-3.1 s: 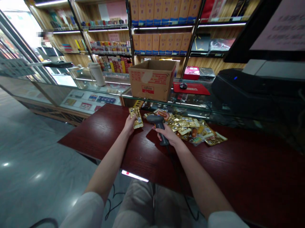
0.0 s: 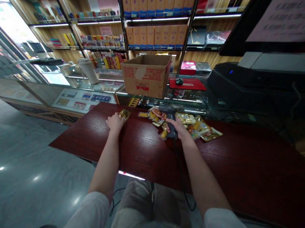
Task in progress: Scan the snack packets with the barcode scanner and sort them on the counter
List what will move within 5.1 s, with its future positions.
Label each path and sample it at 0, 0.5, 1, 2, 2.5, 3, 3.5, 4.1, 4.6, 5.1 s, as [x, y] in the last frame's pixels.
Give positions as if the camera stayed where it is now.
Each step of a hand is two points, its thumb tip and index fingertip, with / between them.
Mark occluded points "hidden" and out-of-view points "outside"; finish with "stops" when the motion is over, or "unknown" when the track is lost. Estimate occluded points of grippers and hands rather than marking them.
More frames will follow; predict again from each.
black barcode scanner: [171, 123] [174, 123] [172, 122] [160, 121] [168, 121] [179, 120] [179, 120] [177, 120] [164, 120] [160, 121]
small clear packet with yellow snack: [143, 115] [143, 115] [139, 113] hidden hidden [124, 120] [124, 120] [124, 120] hidden hidden
orange-red snack packet: [157, 113] [157, 113] [157, 113] [157, 113] [157, 113] [157, 113] [157, 110] [146, 116] [140, 113] [140, 114]
left hand: [121, 118]/[119, 115] [144, 121]/[146, 113] [138, 112]/[138, 110] unknown
right hand: [165, 119]/[167, 117] [168, 119]/[169, 117] [167, 119]/[167, 119] [155, 124]/[156, 123] [163, 120]/[162, 120] [174, 117]/[171, 117] [175, 117]/[172, 118] [172, 119]/[171, 118] [160, 120]/[159, 122] [155, 122]/[156, 123]

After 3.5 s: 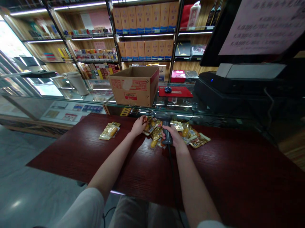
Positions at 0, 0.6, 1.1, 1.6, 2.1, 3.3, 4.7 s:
black barcode scanner: [167, 128] [165, 129] [152, 129] [148, 131] [154, 131] [151, 130] [169, 130]
orange-red snack packet: [145, 120] [134, 127] [126, 124] [125, 126] hidden [106, 128] [106, 128]
gold foil snack packet: [149, 129] [149, 129] [149, 129] [149, 129] [149, 129] [130, 125] [110, 129]
left hand: [147, 122]/[146, 117] [139, 131]/[138, 125] [129, 124]/[130, 122] [129, 125]/[131, 121] [116, 128]/[118, 124] [132, 128]/[129, 123] [148, 137]/[148, 129]
right hand: [162, 126]/[160, 126] [160, 127]/[159, 127] [147, 130]/[147, 131] [143, 132]/[145, 132] [148, 129]/[149, 130] [144, 130]/[145, 130] [164, 129]/[165, 127]

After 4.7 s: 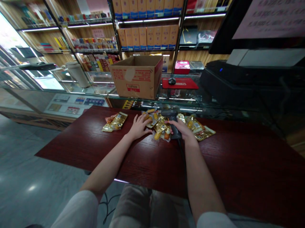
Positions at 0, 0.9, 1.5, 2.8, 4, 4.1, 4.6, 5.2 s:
black barcode scanner: [173, 123] [171, 122] [156, 123] [174, 123] [157, 122] [157, 122] [158, 122] [175, 122]
gold foil snack packet: [152, 118] [140, 116] [133, 113] [118, 122] stops
small clear packet with yellow snack: hidden hidden hidden [141, 117] [136, 119] [136, 119] [135, 118] [111, 128]
left hand: [151, 130]/[151, 122] [137, 118]/[135, 120] [130, 121]/[132, 121] [136, 118]/[139, 118] [137, 118]/[137, 115] [137, 118]/[137, 115] [134, 118]/[138, 114] [135, 120]/[133, 114]
right hand: [168, 122]/[169, 120] [165, 119]/[165, 118] [150, 125]/[151, 126] [168, 121]/[168, 121] [151, 124]/[150, 124] [152, 124]/[151, 124] [153, 123]/[153, 123] [169, 121]/[168, 122]

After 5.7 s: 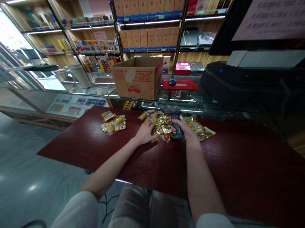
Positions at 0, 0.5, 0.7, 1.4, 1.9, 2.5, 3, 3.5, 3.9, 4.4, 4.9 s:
black barcode scanner: [176, 123] [175, 122] [168, 122] [146, 127] [145, 129] [178, 122] [176, 122] [170, 123] [156, 123] [151, 125] [151, 125]
gold foil snack packet: [157, 129] [153, 123] [143, 113] [120, 124] stops
small clear packet with yellow snack: [143, 116] [143, 116] [143, 116] [143, 116] [143, 116] [143, 116] [145, 115] [141, 114] [135, 116] [135, 118] [135, 119]
left hand: [159, 135]/[156, 126] [152, 124]/[154, 125] [134, 113]/[136, 113] [122, 114]/[123, 116] [123, 114]/[123, 114] [124, 114]/[121, 112] [145, 119]/[144, 114] [141, 116]/[140, 116] [137, 122]/[137, 113] [137, 123]/[137, 117] [139, 125]/[139, 116]
right hand: [171, 120]/[170, 121] [169, 120]/[169, 121] [163, 122]/[162, 122] [141, 131]/[143, 130] [139, 134]/[142, 131] [172, 120]/[172, 120] [171, 120]/[171, 120] [165, 121]/[165, 121] [151, 124]/[151, 124] [145, 126]/[146, 124] [144, 126]/[147, 126]

